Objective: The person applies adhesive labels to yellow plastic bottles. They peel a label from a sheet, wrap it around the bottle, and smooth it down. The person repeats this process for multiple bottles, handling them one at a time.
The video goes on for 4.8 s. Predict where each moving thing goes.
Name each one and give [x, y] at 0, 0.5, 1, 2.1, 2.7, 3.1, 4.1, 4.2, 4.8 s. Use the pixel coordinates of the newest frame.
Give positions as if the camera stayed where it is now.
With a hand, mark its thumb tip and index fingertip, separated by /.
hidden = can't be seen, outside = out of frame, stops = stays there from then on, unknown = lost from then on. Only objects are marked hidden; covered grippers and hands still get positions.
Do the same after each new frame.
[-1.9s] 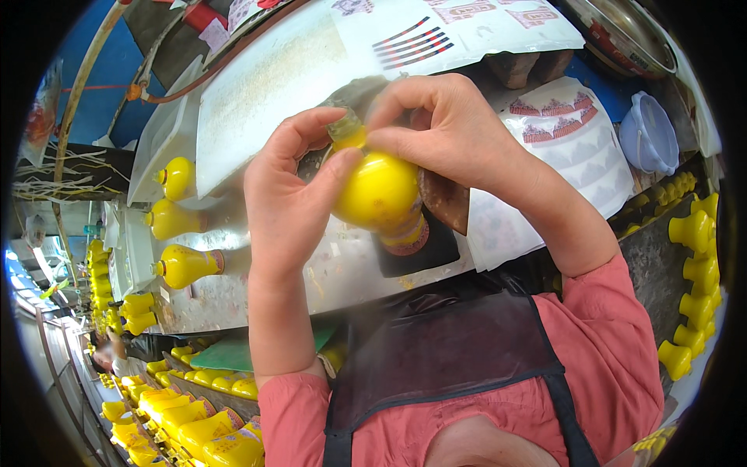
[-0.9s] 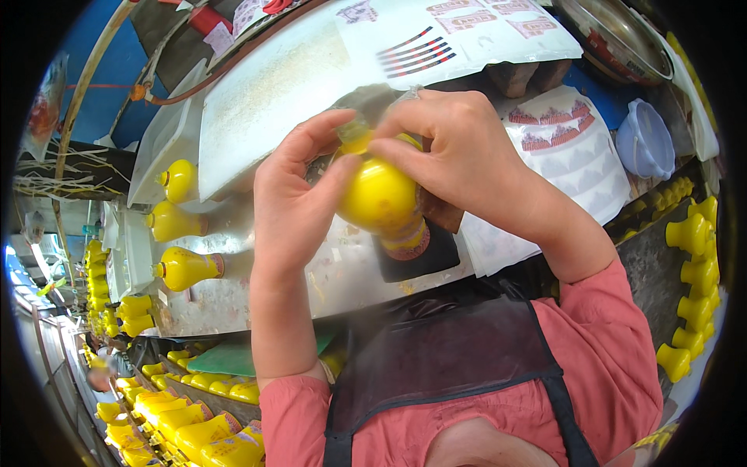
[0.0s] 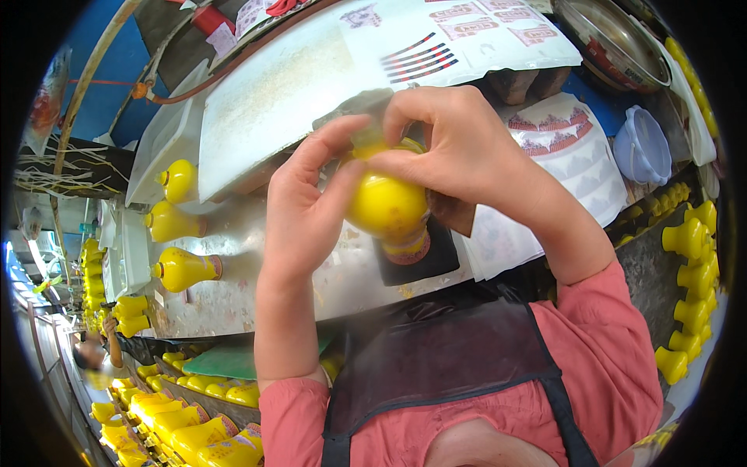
brown scraper tool: [454, 214] [458, 217] [454, 253] [468, 218] [465, 211] [465, 212] [451, 227] [459, 220] [464, 216]
left hand: [360, 164]/[362, 126] [356, 153]/[344, 141] [339, 183]/[335, 146] [354, 188]/[353, 147] [351, 185]/[351, 145] [352, 185]/[352, 145] [358, 181]/[352, 141] [357, 180]/[352, 141] [365, 173]/[356, 132]
right hand: [384, 157]/[396, 136] [403, 153]/[391, 138] [391, 178]/[378, 147] [390, 169]/[377, 144] [377, 168]/[372, 146] [382, 176]/[378, 146] [376, 164]/[371, 140] [381, 154]/[371, 141] [392, 151]/[379, 137]

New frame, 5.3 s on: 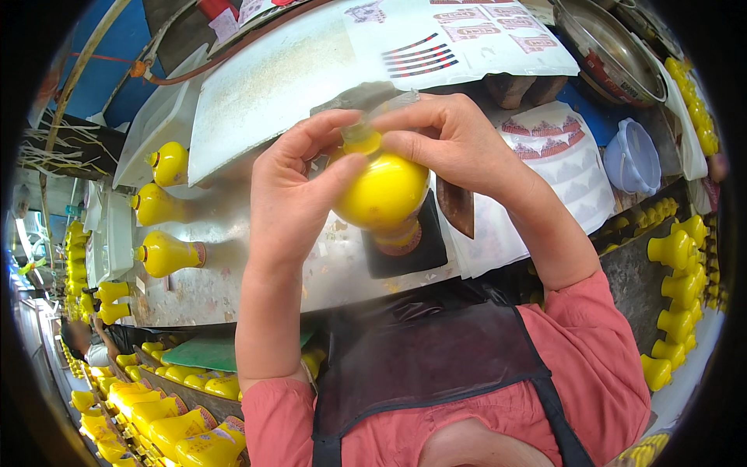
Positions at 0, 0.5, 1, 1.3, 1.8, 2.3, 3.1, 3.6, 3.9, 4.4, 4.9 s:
yellow vase-shaped bottle: [382, 190] [386, 185] [378, 183] [380, 181] [380, 181] [377, 196] [379, 215] [362, 235] [372, 237] [382, 219] [378, 211]
brown scraper tool: [456, 207] [453, 202] [443, 195] [454, 193] [459, 197] [454, 240] [462, 259] [459, 284] [458, 298] [467, 267] [444, 229]
left hand: [360, 160]/[354, 117] [371, 145]/[357, 109] [349, 137]/[346, 98] [346, 137]/[342, 97] [345, 129]/[349, 102] [359, 143]/[348, 130] [371, 157]/[351, 140] [364, 176]/[343, 158] [368, 188]/[355, 168] [360, 175]/[350, 155] [343, 173]/[332, 128]
right hand: [385, 142]/[373, 129] [388, 128]/[376, 122] [369, 137]/[375, 117] [376, 134]/[373, 123] [390, 134]/[381, 112] [403, 189]/[388, 159] [408, 184]/[387, 173] [393, 221]/[373, 216] [405, 236]/[385, 232] [420, 185]/[401, 167] [364, 167]/[366, 143]

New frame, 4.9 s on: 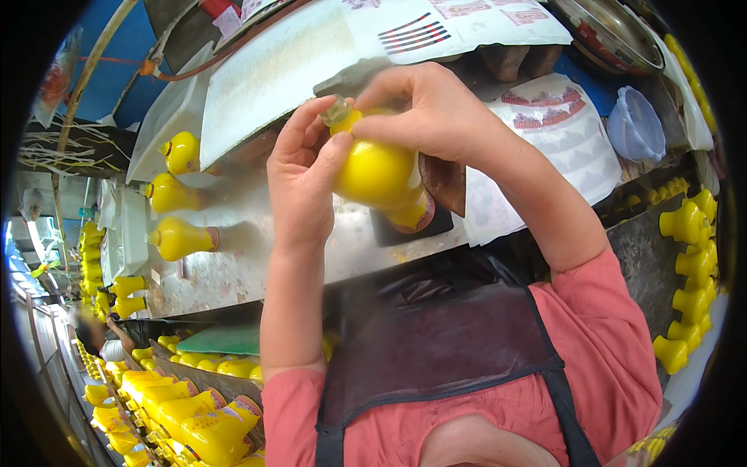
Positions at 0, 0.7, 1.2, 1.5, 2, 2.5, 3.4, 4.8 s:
yellow vase-shaped bottle: [379, 170] [368, 171] [376, 177] [376, 185] [382, 186] [405, 200] [213, 201] [200, 200]
brown scraper tool: [445, 186] [440, 214] [458, 223] [462, 237] [478, 236] [494, 235] [505, 198] [682, 302]
left hand: [343, 135]/[332, 96] [341, 102]/[328, 93] [343, 123]/[339, 108] [357, 139]/[345, 126] [355, 135]/[350, 121] [389, 180]/[366, 173] [180, 188]/[176, 195] [464, 109]/[464, 97]
right hand: [363, 127]/[365, 110] [371, 138]/[347, 119] [402, 147]/[377, 135] [408, 158]/[386, 145] [402, 182]/[376, 173] [413, 153]/[388, 137] [476, 122]/[445, 164] [708, 271]/[708, 278]

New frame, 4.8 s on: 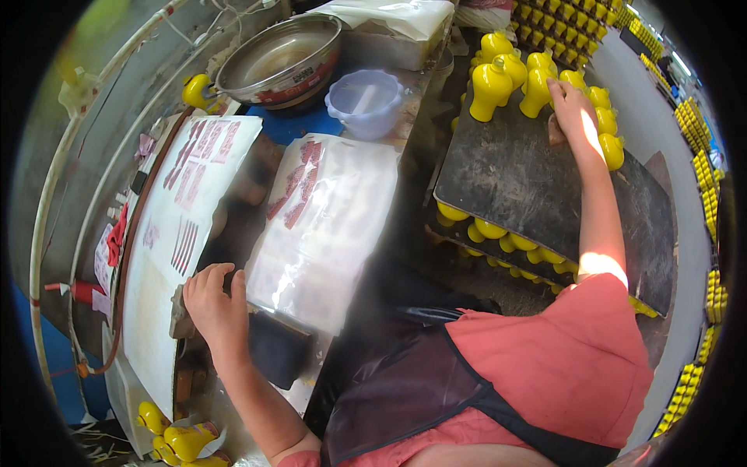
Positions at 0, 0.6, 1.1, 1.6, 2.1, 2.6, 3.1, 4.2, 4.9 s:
yellow vase-shaped bottle: [489, 89] [485, 91] [372, 228] [220, 333] [229, 324] [227, 326] [225, 329] [223, 327] [230, 327]
brown scraper tool: [556, 131] [505, 105] [478, 187] [260, 314] [306, 299] [421, 84] [372, 140] [335, 206] [343, 209]
left hand: [236, 277]/[228, 271] [250, 280]/[242, 271] [347, 307]/[306, 241] [228, 340]/[196, 341] [241, 334]/[214, 327] [241, 339]/[206, 348] [243, 342]/[211, 342] [247, 341]/[203, 351] [255, 343]/[215, 348]
right hand: [544, 82]/[552, 82] [487, 72]/[496, 69] [403, 171]/[397, 155] [196, 303]/[195, 289] [255, 289]/[254, 284] [392, 65]/[401, 62] [326, 124]/[331, 123] [294, 194]/[287, 187] [302, 197]/[300, 196]

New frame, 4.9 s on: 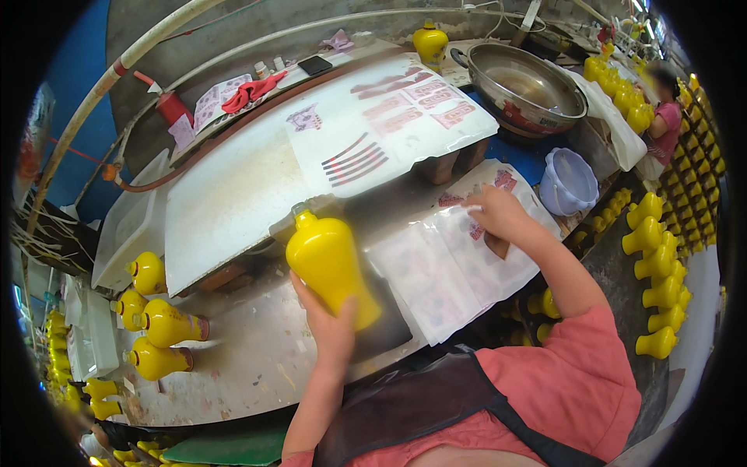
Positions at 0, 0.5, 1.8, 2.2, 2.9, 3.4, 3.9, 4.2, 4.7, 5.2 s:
brown scraper tool: [497, 244] [515, 264] [522, 242] [533, 251] [516, 258] [514, 247] [520, 254] [529, 252] [536, 225] [542, 198]
red patterned label strip: [476, 230] [476, 230] [476, 230] [476, 230] [476, 230] [476, 230] [476, 230] [476, 230] [501, 229] [531, 154]
left hand: [350, 299]/[294, 271] [344, 293]/[289, 269] [422, 295]/[427, 279] [434, 288]/[439, 272] [445, 282]/[442, 259] [431, 291]/[431, 272] [436, 291]/[435, 274] stops
right hand: [474, 208]/[471, 205] [490, 240]/[484, 234] [499, 212]/[495, 211] [512, 220]/[509, 220] [493, 223]/[489, 218] [496, 215]/[484, 211] [500, 226]/[489, 220] [512, 227]/[507, 223] [508, 227]/[509, 228] [538, 160]/[535, 158]

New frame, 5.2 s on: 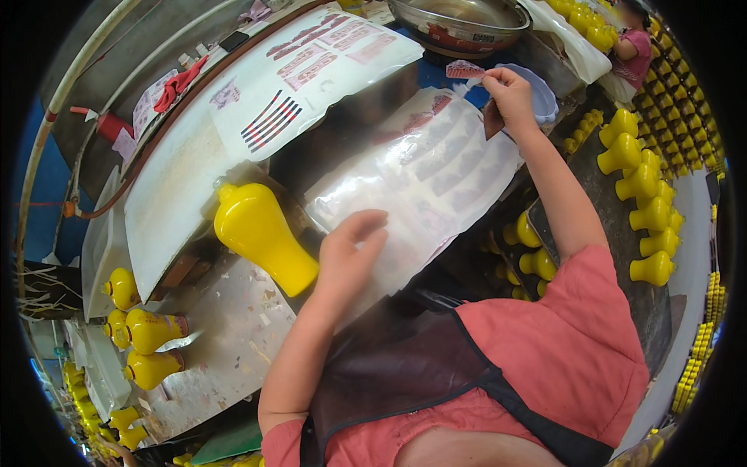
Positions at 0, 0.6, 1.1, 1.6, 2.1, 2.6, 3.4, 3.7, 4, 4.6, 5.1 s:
brown scraper tool: [493, 119] [446, 251] [416, 270] [419, 277] [395, 262] [388, 262] [394, 263] [394, 266] [397, 248] [403, 243] [380, 256]
red patterned label strip: [465, 71] [358, 240] [314, 336] [283, 327] [296, 284] [311, 273] [313, 275] [319, 268] stops
left hand: [381, 234]/[381, 218] [377, 224]/[357, 198] [307, 299]/[314, 291] [253, 327]/[258, 321] [270, 299]/[270, 304] [279, 284]/[251, 264] [293, 281]/[260, 255] [305, 269]/[248, 250] [290, 262]/[251, 248] [287, 292]/[267, 254] [267, 281]/[248, 252]
right hand: [480, 79]/[476, 78] [396, 201]/[392, 195] [343, 236]/[325, 235] [347, 282]/[351, 284] [330, 253]/[351, 252] [327, 246]/[318, 211] [329, 247]/[338, 249] [329, 258]/[342, 254] [338, 243]/[345, 235] [344, 226]/[332, 215] [334, 224]/[324, 211]

